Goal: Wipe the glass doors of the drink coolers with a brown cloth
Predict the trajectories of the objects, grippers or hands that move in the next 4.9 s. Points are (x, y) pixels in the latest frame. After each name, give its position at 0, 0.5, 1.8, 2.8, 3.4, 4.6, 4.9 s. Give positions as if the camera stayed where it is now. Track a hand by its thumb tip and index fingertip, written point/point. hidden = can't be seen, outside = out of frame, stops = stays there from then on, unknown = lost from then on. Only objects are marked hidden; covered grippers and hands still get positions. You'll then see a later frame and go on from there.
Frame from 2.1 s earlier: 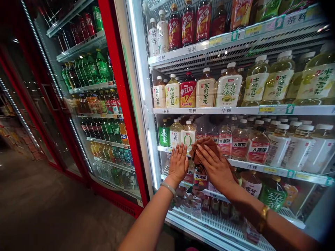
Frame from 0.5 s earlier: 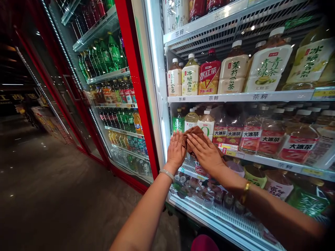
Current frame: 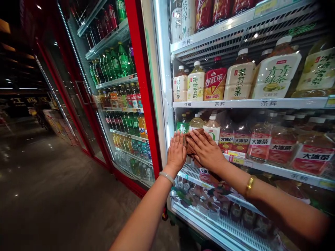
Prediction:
brown cloth: (197, 142) (196, 129) (243, 115) (332, 100) outside outside outside
left hand: (183, 146)/(182, 133) (182, 140)/(182, 126) (219, 118)/(219, 97) (281, 99)/(292, 68) (283, 105)/(302, 73) (294, 104)/(304, 74) (295, 104)/(302, 75)
right hand: (192, 154)/(187, 140) (192, 141)/(183, 130) (231, 125)/(226, 107) (299, 109)/(303, 81) (325, 123)/(324, 98) outside outside

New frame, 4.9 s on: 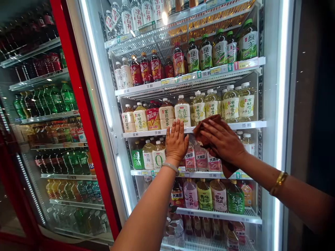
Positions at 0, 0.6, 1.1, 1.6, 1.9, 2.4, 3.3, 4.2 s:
brown cloth: (212, 135) (221, 132) (218, 130) (224, 136) (207, 129) (222, 111) (257, 118) (250, 101)
left hand: (186, 135)/(182, 121) (186, 135)/(182, 121) (185, 135)/(182, 121) (185, 135)/(182, 121) (185, 135)/(182, 121) (203, 124)/(197, 107) (230, 124)/(235, 107) (235, 129)/(240, 105)
right hand: (206, 141)/(199, 129) (211, 139)/(205, 127) (210, 139)/(202, 128) (217, 146)/(207, 137) (205, 138)/(198, 127) (217, 120)/(211, 107) (246, 123)/(241, 108) (237, 121)/(238, 95)

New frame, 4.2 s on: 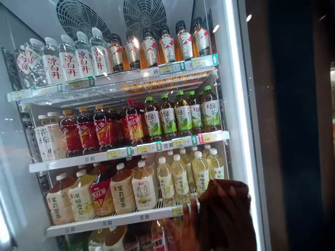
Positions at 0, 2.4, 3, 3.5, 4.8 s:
brown cloth: (224, 206) (212, 196) (189, 193) (164, 205) (141, 217)
left hand: (211, 230)/(213, 212) (168, 202)/(162, 178) (142, 206)/(133, 184) (120, 212)/(109, 190) (128, 212)/(127, 189)
right hand: (213, 230)/(209, 204) (202, 199)/(197, 179) (180, 199)/(180, 178) (161, 208)/(156, 187) (132, 236)/(115, 223)

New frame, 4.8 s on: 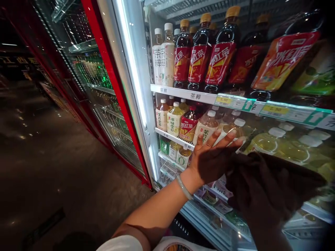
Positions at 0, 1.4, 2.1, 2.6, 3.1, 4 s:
brown cloth: (272, 180) hidden (199, 138) (176, 128) (172, 134) (161, 127)
left hand: (229, 156)/(240, 140) (183, 135)/(185, 116) (163, 153)/(167, 124) (173, 151)/(172, 123) (176, 145)/(180, 133) (172, 138)/(163, 117)

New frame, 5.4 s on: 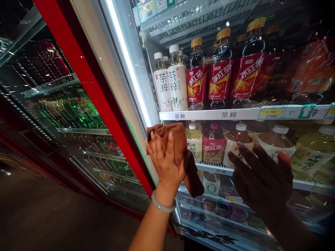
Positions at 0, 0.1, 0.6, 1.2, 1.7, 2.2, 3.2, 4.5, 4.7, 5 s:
brown cloth: (173, 148) (179, 151) (182, 155) (194, 159) (199, 149) (232, 147) (295, 151) outside outside outside
left hand: (186, 152)/(172, 137) (192, 157)/(181, 142) (189, 154)/(181, 139) (190, 156)/(198, 142) (205, 154)/(216, 140) (234, 152)/(260, 134) (277, 155)/outside outside outside unknown
right hand: (234, 167)/(232, 155) (234, 168)/(233, 155) (232, 168)/(231, 156) (238, 167)/(231, 156) (236, 151)/(222, 139) (279, 151)/(269, 136) outside outside outside outside

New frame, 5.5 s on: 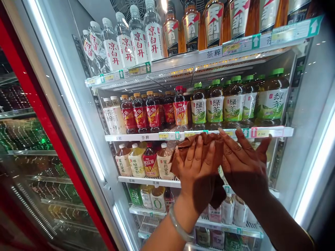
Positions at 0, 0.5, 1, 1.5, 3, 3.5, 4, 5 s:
brown cloth: (199, 159) (209, 159) (221, 160) (241, 154) (334, 140) (328, 129) (317, 120) (261, 112)
left hand: (212, 163)/(215, 143) (220, 161)/(223, 141) (232, 164)/(239, 144) (260, 160)/(269, 137) outside (299, 134)/(292, 94) (280, 131)/(271, 96) (237, 122)/(224, 92)
right hand: (221, 153)/(216, 138) (231, 154)/(228, 138) (244, 155)/(239, 138) (269, 155)/(268, 136) unknown

